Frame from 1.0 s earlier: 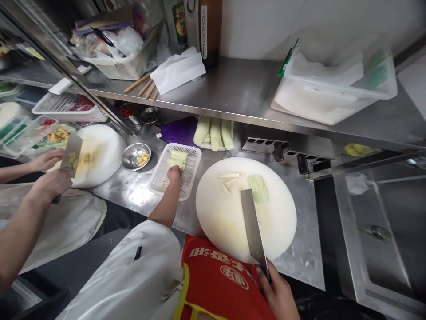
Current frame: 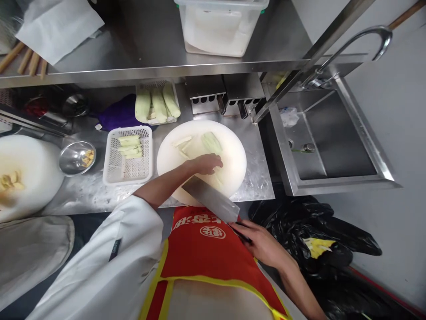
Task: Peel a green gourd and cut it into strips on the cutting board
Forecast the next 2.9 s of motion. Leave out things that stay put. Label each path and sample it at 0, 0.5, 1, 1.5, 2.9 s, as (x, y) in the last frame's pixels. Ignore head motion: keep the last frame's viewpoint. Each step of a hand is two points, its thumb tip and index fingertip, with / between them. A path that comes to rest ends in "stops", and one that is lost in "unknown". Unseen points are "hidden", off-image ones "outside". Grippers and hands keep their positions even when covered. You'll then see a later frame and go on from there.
steel cleaver with black handle: (213, 201) (250, 209) (242, 199) (236, 194) (246, 181)
left hand: (213, 172)/(219, 171) (199, 163)/(200, 164) (188, 162)/(190, 147) (190, 141)/(191, 134) (214, 154)/(220, 150)
right hand: (248, 241)/(226, 223) (285, 253)/(269, 233) (265, 232)/(252, 213) (253, 231)/(249, 216) (257, 210)/(259, 211)

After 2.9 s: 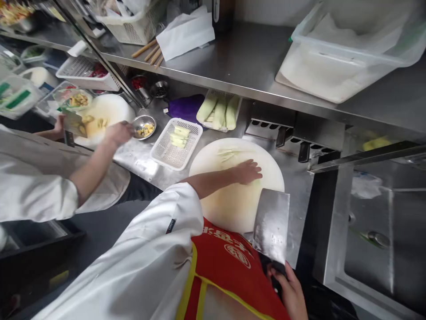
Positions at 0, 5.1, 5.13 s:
left hand: (248, 180)/(257, 179) (234, 220)/(239, 210) (234, 221)/(239, 209)

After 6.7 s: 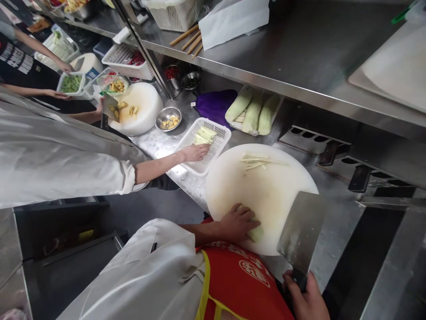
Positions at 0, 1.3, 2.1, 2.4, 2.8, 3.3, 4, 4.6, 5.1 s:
steel cleaver with black handle: (302, 233) (304, 236) (281, 216) (270, 215) (261, 210) (258, 210) (268, 209) (256, 206) (256, 201)
peeled green gourd piece: (254, 232) (249, 205) (249, 201) (251, 205) (250, 206) (249, 204) (250, 204) (249, 201) (252, 206)
left hand: (247, 233)/(258, 224) (247, 213)/(249, 188) (248, 215)/(250, 195) (248, 212)/(250, 202) (248, 211)/(247, 203) (249, 214)/(244, 203) (248, 214)/(248, 205) (246, 210)/(249, 202) (250, 211)/(253, 203)
right hand: (284, 272)/(289, 270) (294, 276)/(292, 274) (286, 270)/(280, 256) (282, 265)/(275, 252) (286, 267)/(275, 251) (284, 268)/(273, 254) (294, 263)/(283, 254) (283, 267)/(272, 251) (280, 256)/(270, 244)

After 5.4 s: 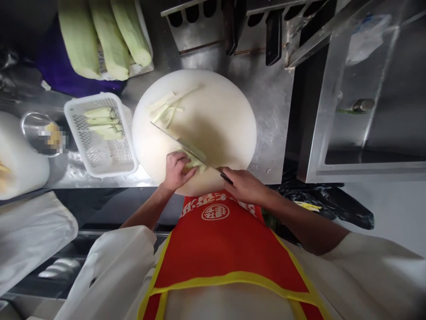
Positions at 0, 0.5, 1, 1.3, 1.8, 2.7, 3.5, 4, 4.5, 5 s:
steel cleaver with black handle: (186, 148) (187, 161) (191, 162) (190, 162) (189, 164) (183, 158) (195, 144) (198, 157) (228, 182) (210, 198)
peeled green gourd piece: (194, 159) (197, 158) (203, 152) (203, 151) (200, 152) (200, 150) (202, 152) (178, 157) (192, 163) (196, 160)
left hand: (196, 167)/(191, 162) (195, 170)/(191, 164) (197, 170)/(193, 161) (196, 169)/(193, 162) (195, 170)/(192, 163) (193, 169)/(193, 165) (191, 163)/(197, 155) (169, 169)/(169, 161) (182, 178)/(186, 174) (184, 174)/(187, 173)
right hand: (223, 181)/(217, 172) (226, 196)/(218, 185) (226, 198)/(219, 187) (226, 199)/(219, 188) (226, 201)/(217, 190) (218, 193)/(211, 179) (227, 181)/(220, 168) (227, 196)/(227, 192) (223, 215)/(231, 216) (201, 220)/(209, 221)

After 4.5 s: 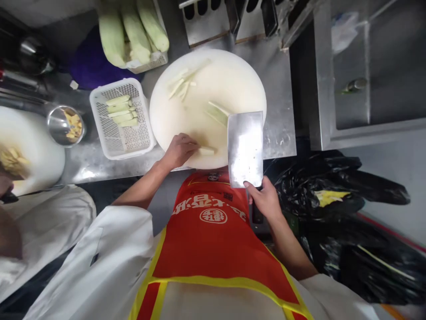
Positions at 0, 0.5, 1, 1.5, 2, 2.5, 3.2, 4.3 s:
steel cleaver with black handle: (245, 149) (227, 172) (225, 172) (218, 168) (211, 165) (203, 167) (219, 158) (243, 161)
pale gourd strip: (217, 116) (217, 116) (217, 116) (217, 116) (217, 116) (217, 116) (217, 116) (222, 137)
left hand: (198, 151)/(201, 150) (199, 148)/(202, 150) (201, 147)/(203, 150) (196, 146)/(198, 149) (190, 144)/(192, 148) (189, 144)/(190, 150) (194, 100)/(198, 96) (212, 135)/(215, 137)
right hand: (244, 183)/(252, 186) (221, 196)/(229, 200) (219, 197)/(228, 201) (214, 193)/(222, 197) (208, 191)/(217, 193) (201, 190)/(209, 191) (217, 188)/(226, 190) (233, 187)/(241, 191)

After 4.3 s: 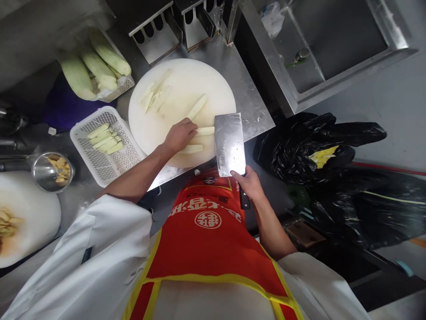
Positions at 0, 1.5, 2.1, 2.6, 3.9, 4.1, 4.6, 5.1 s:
steel cleaver with black handle: (230, 146) (216, 144) (205, 121) (242, 103) (226, 110) (227, 114) (213, 112) (210, 109)
left hand: (194, 131)/(197, 133) (187, 135)/(190, 135) (178, 122)/(176, 120) (189, 113)/(187, 109) (191, 116)/(194, 118) (190, 117)/(194, 119) (187, 118)/(191, 121) (190, 112)/(191, 116)
right hand: (229, 171)/(239, 173) (231, 167)/(237, 165) (229, 131)/(230, 126) (259, 122)/(267, 119) (245, 127)/(250, 124) (246, 129)/(252, 124) (239, 123)/(244, 118) (233, 115)/(234, 111)

